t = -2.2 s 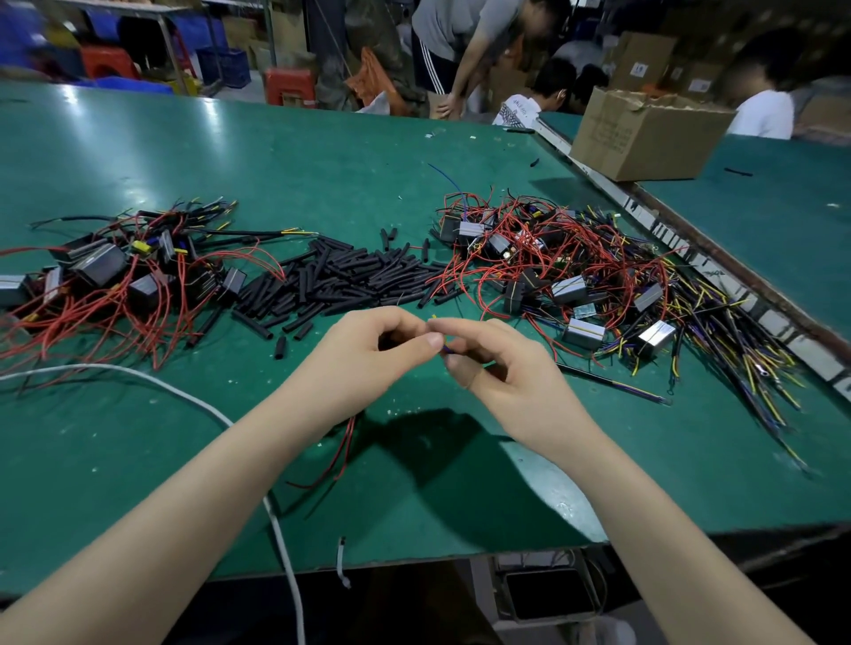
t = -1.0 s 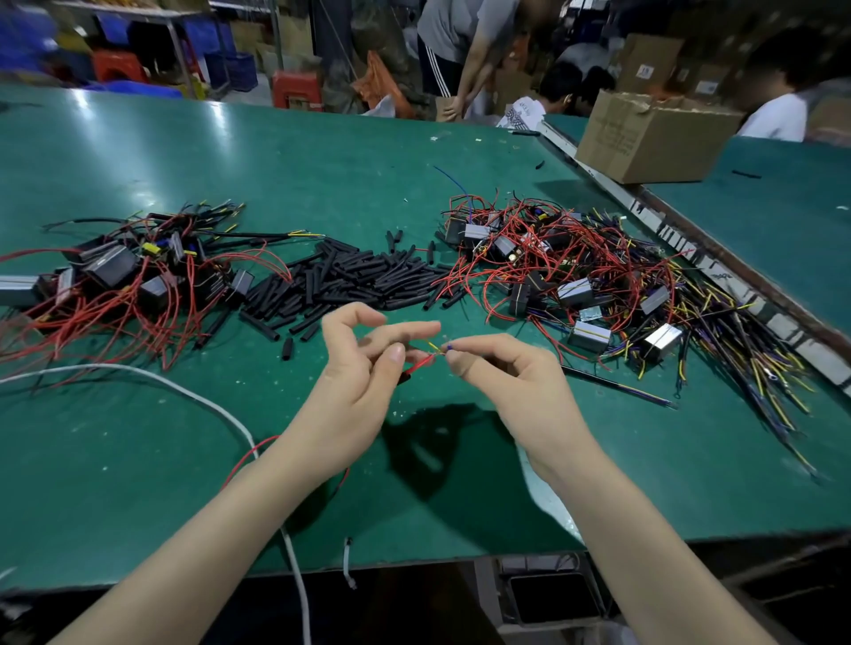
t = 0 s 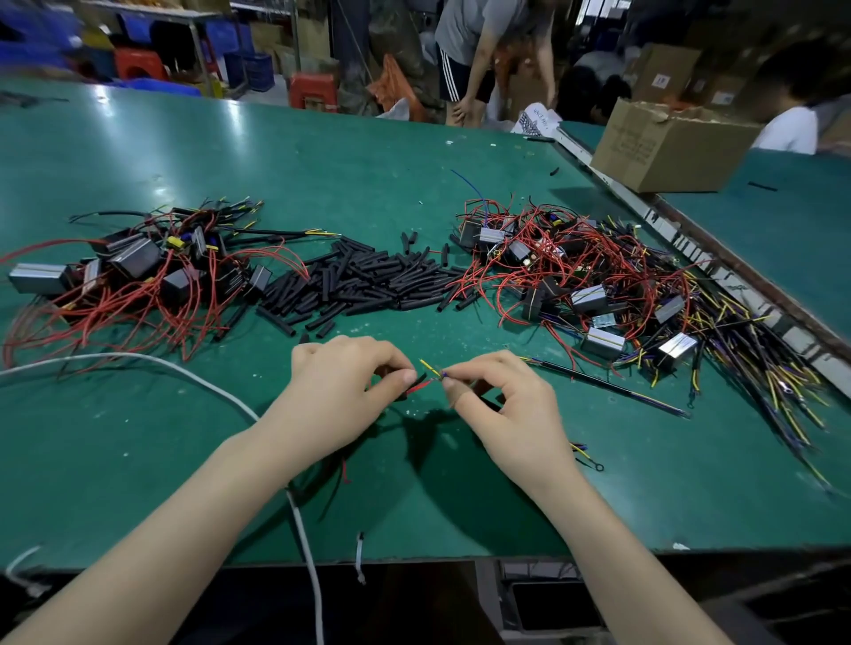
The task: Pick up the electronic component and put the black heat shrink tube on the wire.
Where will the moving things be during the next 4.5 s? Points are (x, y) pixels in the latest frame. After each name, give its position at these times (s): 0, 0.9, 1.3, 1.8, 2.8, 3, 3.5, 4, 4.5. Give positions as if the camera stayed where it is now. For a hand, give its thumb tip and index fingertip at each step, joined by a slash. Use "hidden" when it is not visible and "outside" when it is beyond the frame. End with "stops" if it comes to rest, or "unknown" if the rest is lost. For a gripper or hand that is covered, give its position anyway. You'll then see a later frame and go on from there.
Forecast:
electronic component with red wires and black sleeves: (339, 432) (308, 415) (307, 411) (331, 438) (351, 412) (353, 420) (367, 434) (336, 434) (339, 403)
black cable with yellow and purple wires: (495, 406) (509, 418) (506, 418) (517, 418) (502, 357) (518, 373) (539, 357) (477, 362) (492, 362)
left hand: (414, 361)/(417, 367) (444, 394)/(442, 378) (440, 383)/(425, 364) (445, 382)/(431, 358) (452, 335)/(423, 297) (446, 329)/(414, 302) (438, 321)/(417, 298) (434, 341)/(427, 327) (432, 348)/(416, 324)
right hand: (447, 385)/(440, 381) (450, 388)/(439, 380) (443, 388)/(439, 383) (454, 369)/(461, 370) (463, 334)/(460, 322) (462, 336)/(474, 314) (457, 336)/(453, 334) (446, 354)/(443, 372) (449, 354)/(440, 348)

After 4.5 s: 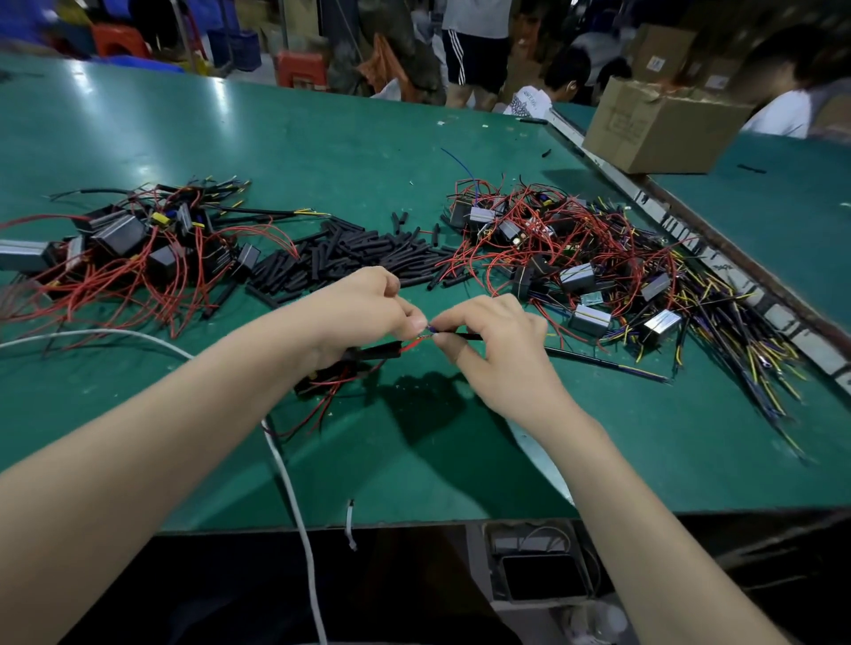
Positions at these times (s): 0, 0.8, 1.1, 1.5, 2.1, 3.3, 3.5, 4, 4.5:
electronic component with red wires and black sleeves: (328, 379) (328, 373) (334, 380) (335, 376) (331, 375) (320, 341) (323, 332) (301, 325) (299, 325)
black cable with yellow and purple wires: (479, 338) (484, 347) (492, 354) (535, 348) (502, 367) (526, 396) (487, 366) (506, 385) (507, 386)
left hand: (420, 325)/(404, 302) (434, 327)/(417, 318) (435, 329)/(412, 302) (434, 327)/(417, 318) (436, 333)/(427, 317) (392, 344)/(417, 342) (423, 317)/(420, 340) (424, 332)/(424, 327) (433, 332)/(433, 328)
right hand: (436, 330)/(427, 325) (443, 334)/(442, 336) (439, 347)/(440, 342) (453, 327)/(449, 327) (446, 332)/(448, 341) (440, 357)/(429, 351) (434, 352)/(423, 347) (446, 338)/(440, 336) (447, 340)/(442, 339)

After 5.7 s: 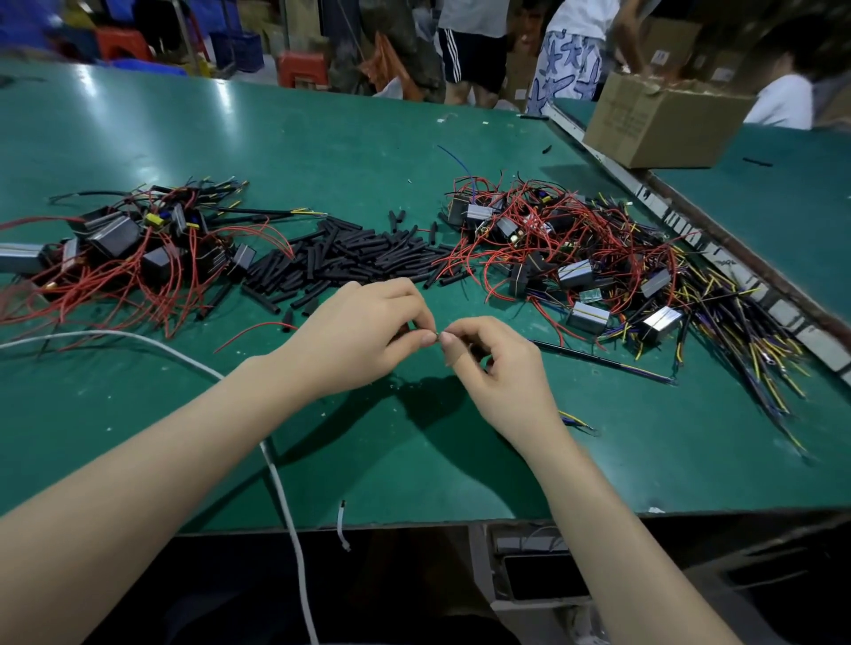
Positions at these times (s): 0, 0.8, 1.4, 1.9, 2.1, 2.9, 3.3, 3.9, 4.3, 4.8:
electronic component with red wires and black sleeves: (293, 327) hidden hidden (337, 390) (336, 395) (331, 388) (318, 385) (330, 376) (319, 386) hidden
black cable with yellow and purple wires: (505, 383) (504, 377) (500, 346) (503, 337) (508, 331) (503, 330) (497, 339) (476, 229) (499, 247) (513, 265)
left hand: (434, 331)/(430, 327) (395, 342)/(392, 332) (410, 341)/(401, 336) (389, 330)/(386, 335) (420, 328)/(411, 318) (428, 334)/(434, 331) (434, 346)/(437, 350) (409, 271)/(411, 299) (424, 299)/(414, 287) (392, 340)/(385, 330)
right hand: (445, 336)/(443, 342) (447, 340)/(446, 326) (457, 322)/(454, 319) (465, 331)/(452, 320) (465, 324)/(452, 313) (458, 336)/(456, 321) (451, 357)/(443, 331) (455, 297)/(453, 308) (438, 267)/(435, 279) (456, 269)/(455, 278)

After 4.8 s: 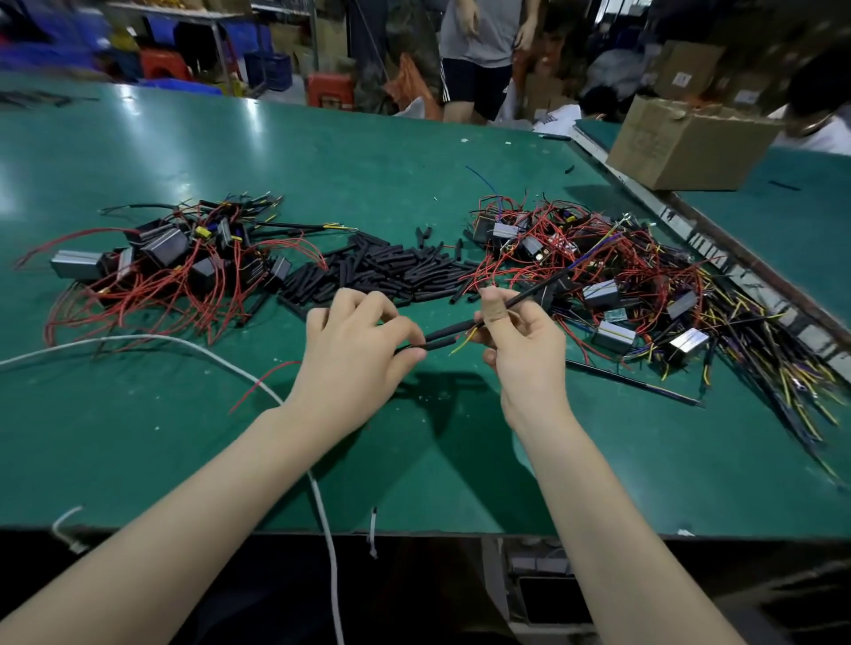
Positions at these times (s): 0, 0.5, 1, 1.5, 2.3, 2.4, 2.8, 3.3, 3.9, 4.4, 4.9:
black cable with yellow and purple wires: (543, 285) (566, 280) (557, 289) (561, 291) (557, 296) (558, 292) (564, 297) (565, 304) (569, 303) (571, 309) (557, 307)
left hand: (422, 353)/(415, 343) (453, 336)/(446, 344) (436, 348)/(419, 348) (435, 345)/(432, 344) (444, 341)/(444, 339) (447, 341)/(445, 338) (445, 354)/(441, 341) (438, 353)/(434, 340) (453, 339)/(452, 339) (463, 327)/(464, 332) (459, 344)/(462, 333)
right hand: (486, 286)/(486, 295) (496, 284)/(494, 288) (490, 290)/(481, 292) (486, 297)/(481, 295) (488, 298)/(482, 294) (488, 300)/(483, 295) (487, 308)/(485, 303) (481, 314)/(481, 307) (488, 308)/(487, 307) (488, 316)/(485, 314) (490, 312)/(499, 309)

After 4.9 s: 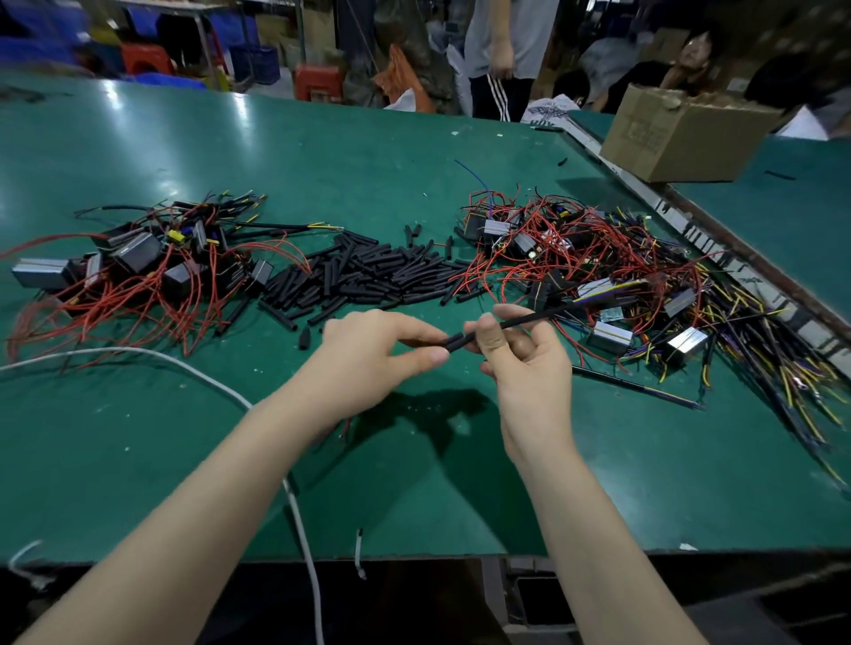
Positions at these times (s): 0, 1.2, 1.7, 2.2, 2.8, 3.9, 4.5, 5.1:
electronic component with red wires and black sleeves: hidden (201, 255) (152, 205) (202, 243) hidden (130, 239) stops
black cable with yellow and purple wires: (552, 313) (98, 99) (152, 73) (211, 192) (190, 202) stops
pile of black heat shrink tubes: (362, 275) (362, 275) (362, 275) (362, 275) (362, 275) (383, 267) (393, 274) (394, 279)
left hand: (449, 349)/(452, 337) (140, 114)/(142, 125) (160, 110)/(160, 127) (201, 192)/(205, 193) (199, 233)/(203, 241) (346, 278)/(314, 262) (296, 226)/(312, 221) (312, 235)/(316, 226)
right hand: (481, 314)/(491, 311) (171, 288)/(167, 296) (177, 272)/(163, 234) (182, 301)/(189, 230) (193, 321)/(180, 286) (378, 323)/(364, 313) (414, 305)/(403, 295) (414, 306)/(403, 293)

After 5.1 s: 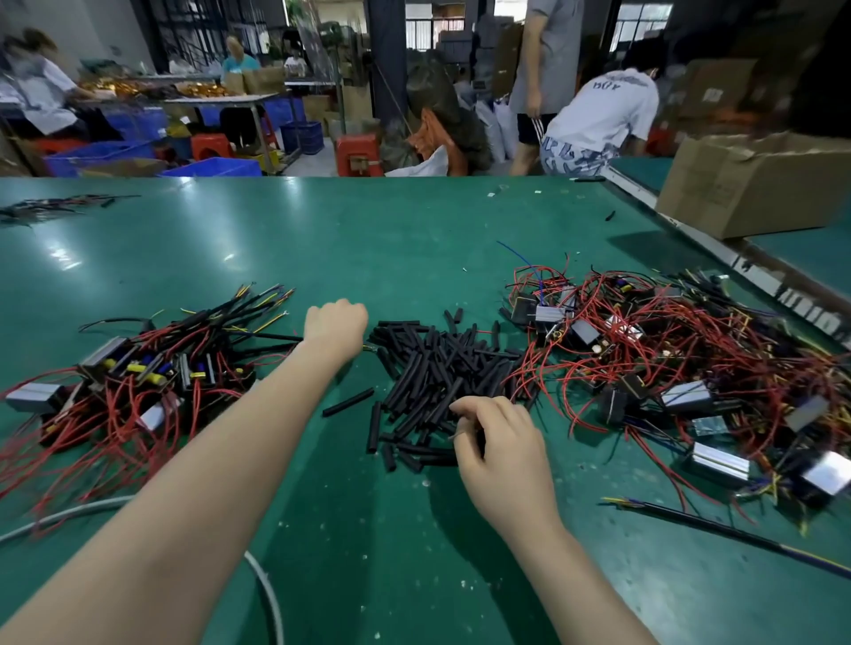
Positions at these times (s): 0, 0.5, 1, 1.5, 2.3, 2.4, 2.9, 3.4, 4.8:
pile of black heat shrink tubes: (436, 379) (443, 393) (447, 419) (480, 393) (463, 397) (464, 400) (506, 414) (507, 423) (527, 405)
electronic component with silver heat sink and red wires: (686, 398) (686, 398) (686, 398) (686, 398) (686, 398) (686, 398) (666, 394) hidden (749, 396)
left hand: (348, 327)/(352, 315) (448, 321)/(441, 318) (413, 342)/(412, 358) (450, 357)/(458, 349) (392, 352)/(419, 365) (398, 357)/(405, 379) (482, 374)/(468, 354) (476, 373)/(480, 351) (730, 259)/(766, 304)
right hand: (461, 422)/(448, 406) (484, 409)/(472, 395) (516, 401)/(509, 383) (463, 460)/(462, 433) (461, 440)/(455, 426) (496, 440)/(487, 425) (658, 393)/(649, 371) (613, 411)/(640, 388) outside

